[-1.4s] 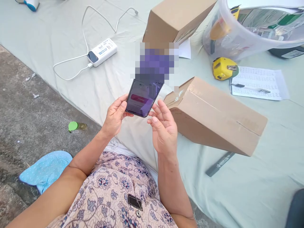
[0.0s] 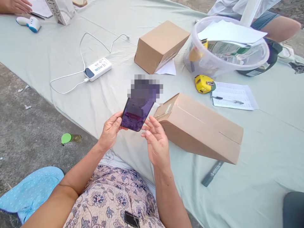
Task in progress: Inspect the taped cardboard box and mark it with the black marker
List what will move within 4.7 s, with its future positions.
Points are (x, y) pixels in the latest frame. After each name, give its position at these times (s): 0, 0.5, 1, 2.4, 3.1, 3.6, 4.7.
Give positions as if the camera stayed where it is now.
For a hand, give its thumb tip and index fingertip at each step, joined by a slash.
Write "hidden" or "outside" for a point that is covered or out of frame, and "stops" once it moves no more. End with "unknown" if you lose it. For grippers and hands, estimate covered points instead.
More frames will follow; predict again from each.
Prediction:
dark smartphone: (140, 106) (141, 107) (142, 108) (153, 124) (193, 152) (206, 162) (201, 161)
left hand: (122, 118)/(126, 112) (125, 117)/(129, 113) (125, 119)/(129, 113) (136, 145)/(137, 132) (177, 148)/(183, 145) (192, 159)/(194, 156) (186, 159)/(187, 155)
right hand: (146, 129)/(149, 117) (149, 129)/(151, 117) (149, 130)/(150, 118) (155, 152)/(154, 143) outside/(199, 161) outside/(204, 157) outside/(204, 161)

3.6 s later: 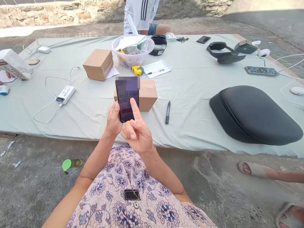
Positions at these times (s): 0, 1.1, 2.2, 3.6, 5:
dark smartphone: (128, 100) (125, 100) (120, 100) (105, 102) (98, 106)
left hand: (119, 101)/(126, 102) (116, 102)/(122, 103) (110, 102)/(117, 103) (96, 105)/(102, 105) (90, 101)/(89, 106)
right hand: (129, 119)/(129, 100) (129, 121)/(130, 101) (122, 127)/(120, 106) (113, 132)/(108, 116) (123, 127)/(119, 119)

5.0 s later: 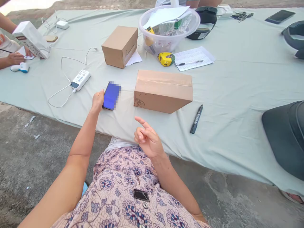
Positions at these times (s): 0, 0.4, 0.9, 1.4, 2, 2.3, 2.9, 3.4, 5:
long taped cardboard box with scribbles: (162, 91) (162, 91) (162, 91) (171, 90) (173, 95) (183, 88) (192, 84) (194, 87) (173, 94)
left hand: (103, 89)/(102, 96) (133, 100)/(126, 91) (158, 88)/(139, 72) (165, 99)/(153, 82) (160, 105)/(151, 86) (153, 102)/(149, 90) (170, 92)/(160, 65) (176, 96)/(178, 87) unknown
right hand: (139, 129)/(135, 118) (172, 121)/(173, 117) (189, 100)/(206, 90) (177, 98)/(196, 85) (180, 109)/(183, 104) (202, 110)/(221, 96) (184, 105)/(194, 92) (191, 111)/(218, 99) (179, 110)/(185, 99)

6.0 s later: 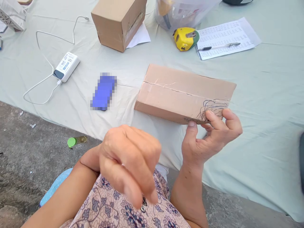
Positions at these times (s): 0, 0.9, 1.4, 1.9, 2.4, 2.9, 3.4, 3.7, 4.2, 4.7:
long taped cardboard box with scribbles: (184, 94) (188, 97) (198, 96) (198, 89) (198, 74) (193, 78) (174, 93) (175, 93) (177, 97) (173, 118)
left hand: (168, 196)/(161, 159) (179, 121)/(173, 95) (159, 116)/(156, 92) (147, 109)/(150, 90) (141, 103)/(147, 92) (150, 110)/(157, 101) (156, 122)/(158, 122) (144, 108)/(127, 86) (148, 106)/(133, 86) (123, 120)/(121, 98)
right hand: (190, 124)/(204, 112) (199, 122)/(211, 110) (198, 129)/(219, 116) (196, 127)/(249, 115) (167, 123)/(180, 114) (178, 127)/(209, 112) (189, 121)/(196, 107) (189, 121)/(193, 108) (182, 125)/(193, 115) (210, 142)/(221, 121)

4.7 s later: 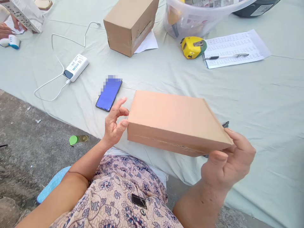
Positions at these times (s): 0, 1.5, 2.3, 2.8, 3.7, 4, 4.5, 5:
long taped cardboard box with scribbles: (176, 123) (182, 112) (190, 116) (188, 115) (184, 87) (213, 101) (216, 111) (213, 108)
left hand: (126, 122)/(126, 100) (149, 123)/(139, 109) (161, 132)/(142, 105) (158, 133)/(141, 106) (154, 118)/(148, 91) (167, 118)/(177, 98) (171, 118)/(196, 114) (165, 114)/(193, 109)
right hand: (212, 150)/(224, 130) (203, 143)/(204, 137) (178, 135)/(209, 133) (202, 141)/(214, 136) (168, 132)/(178, 129) (165, 137)/(164, 142) (242, 154)/(254, 129) (240, 150)/(247, 126)

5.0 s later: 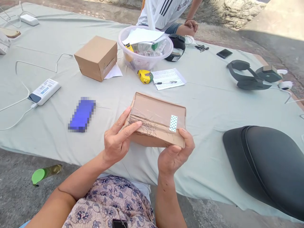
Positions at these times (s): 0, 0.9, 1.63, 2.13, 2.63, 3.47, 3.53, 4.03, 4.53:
long taped cardboard box with scribbles: (157, 120) (151, 119) (151, 119) (151, 120) (149, 119) (145, 117) stops
black marker: hidden (173, 136) outside (161, 183) (122, 194) (166, 144) stops
left hand: (130, 129)/(143, 123) (132, 137)/(126, 119) stops
right hand: (176, 147)/(177, 130) (170, 143)/(168, 137) (196, 196)/(202, 190) (142, 162)/(140, 160) (120, 173)/(112, 172) (169, 144)/(161, 134) (169, 143)/(160, 133) (174, 144)/(169, 134) (177, 146)/(173, 139)

